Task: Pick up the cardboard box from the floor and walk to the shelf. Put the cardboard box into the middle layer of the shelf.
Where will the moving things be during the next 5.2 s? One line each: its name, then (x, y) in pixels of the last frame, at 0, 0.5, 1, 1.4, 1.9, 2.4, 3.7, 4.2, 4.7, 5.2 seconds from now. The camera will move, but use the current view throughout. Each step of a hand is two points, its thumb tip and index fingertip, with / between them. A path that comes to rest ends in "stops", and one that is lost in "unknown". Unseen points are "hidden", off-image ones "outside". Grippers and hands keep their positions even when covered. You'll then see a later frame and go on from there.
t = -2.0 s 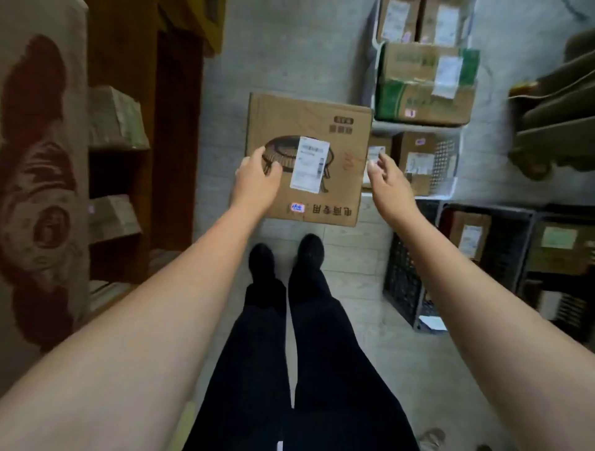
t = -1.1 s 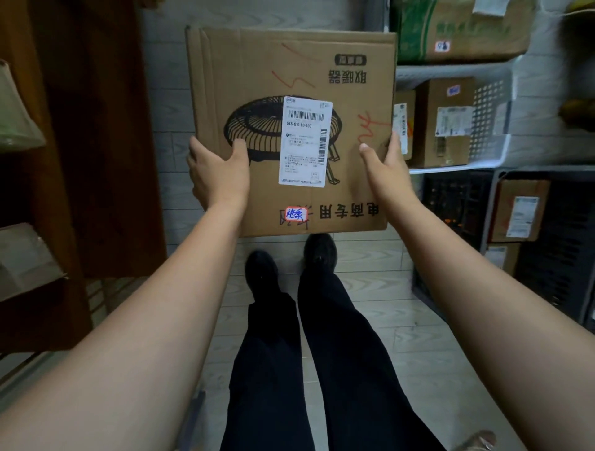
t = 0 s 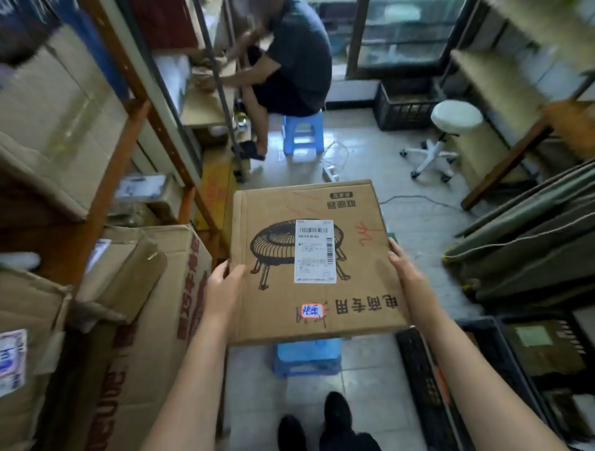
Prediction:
cardboard box with heater print: (314, 260) (322, 188) (357, 128) (359, 89) (352, 22) (379, 4) outside outside outside outside
left hand: (245, 271)/(243, 263) (235, 199)/(210, 171) (283, 134)/(261, 116) (297, 97)/(294, 79) (309, 17)/(313, 17) (344, 2)/(352, 5) outside outside outside outside
right hand: (387, 254)/(379, 238) (416, 185)/(403, 169) (439, 124)/(433, 109) (421, 85)/(418, 79) (391, 29)/(410, 32) outside/(429, 14) outside outside outside outside

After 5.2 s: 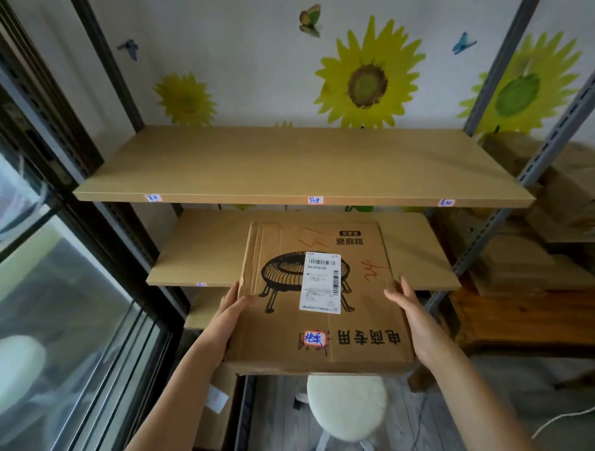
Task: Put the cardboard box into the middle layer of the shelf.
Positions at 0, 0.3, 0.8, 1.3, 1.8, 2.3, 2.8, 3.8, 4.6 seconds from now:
cardboard box with heater print: (319, 293) (323, 298) (329, 280) (334, 262) (330, 285) (326, 316) (326, 307) (314, 252) (313, 247)
left hand: (259, 293)/(244, 278) (263, 292)/(246, 279) (253, 283)/(244, 264) (247, 272)/(235, 248) (250, 290)/(241, 273) (269, 312)/(253, 297) (271, 303)/(264, 294) (268, 264)/(265, 255) (273, 263)/(255, 260)
right hand: (381, 284)/(398, 274) (386, 289)/(384, 279) (403, 279)/(414, 255) (423, 262)/(431, 231) (408, 276)/(412, 251) (384, 306)/(391, 291) (383, 291)/(386, 281) (361, 242)/(362, 254) (355, 259)/(369, 252)

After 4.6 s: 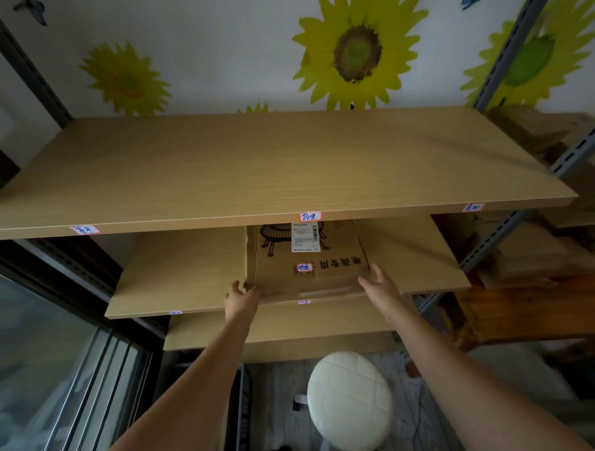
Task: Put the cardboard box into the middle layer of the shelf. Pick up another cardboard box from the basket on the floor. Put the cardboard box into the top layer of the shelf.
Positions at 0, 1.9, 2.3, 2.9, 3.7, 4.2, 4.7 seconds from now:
cardboard box with heater print: (305, 256) hidden hidden hidden (307, 312) stops
plain taped cardboard box with white label: (205, 422) (205, 422) (203, 412) (206, 419) (180, 432) (197, 403) (183, 364)
left hand: (260, 287)/(238, 282) outside (176, 441)/(163, 435) (168, 431)/(170, 437) outside outside outside
right hand: (358, 274)/(372, 261) (195, 441)/(208, 419) (214, 433)/(229, 412) (218, 425)/(229, 417) (193, 447)/(202, 434) (233, 433)/(248, 399) (209, 435)/(254, 357)

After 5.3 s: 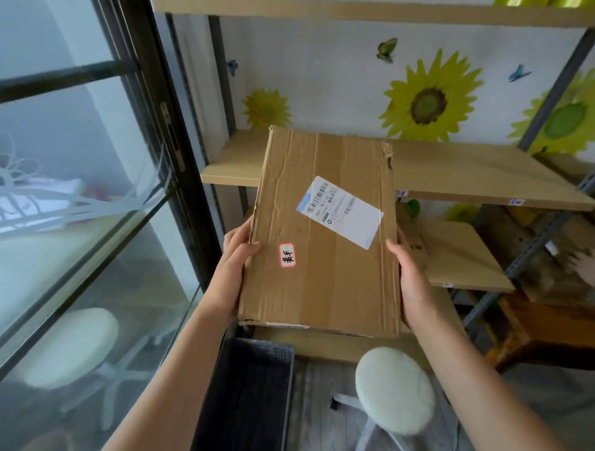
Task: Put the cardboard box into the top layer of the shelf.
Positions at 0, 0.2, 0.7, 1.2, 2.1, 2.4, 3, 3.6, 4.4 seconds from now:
plain taped cardboard box with white label: (324, 231) (335, 229) (343, 229) (361, 222) (337, 277) (330, 282) (288, 232) (280, 135) (263, 136)
left hand: (258, 243)/(265, 216) (266, 239)/(269, 218) (279, 239)/(275, 208) (280, 247)/(284, 204) (288, 265)/(283, 248) (277, 273)/(278, 255) (228, 243)/(242, 249) (236, 120)/(244, 128) (222, 114)/(230, 124)
right hand: (385, 236)/(383, 224) (404, 237)/(393, 227) (417, 227)/(414, 208) (461, 235)/(436, 214) (401, 266)/(390, 255) (391, 269)/(381, 261) (342, 211)/(339, 203) (324, 132)/(318, 129) (296, 123)/(295, 128)

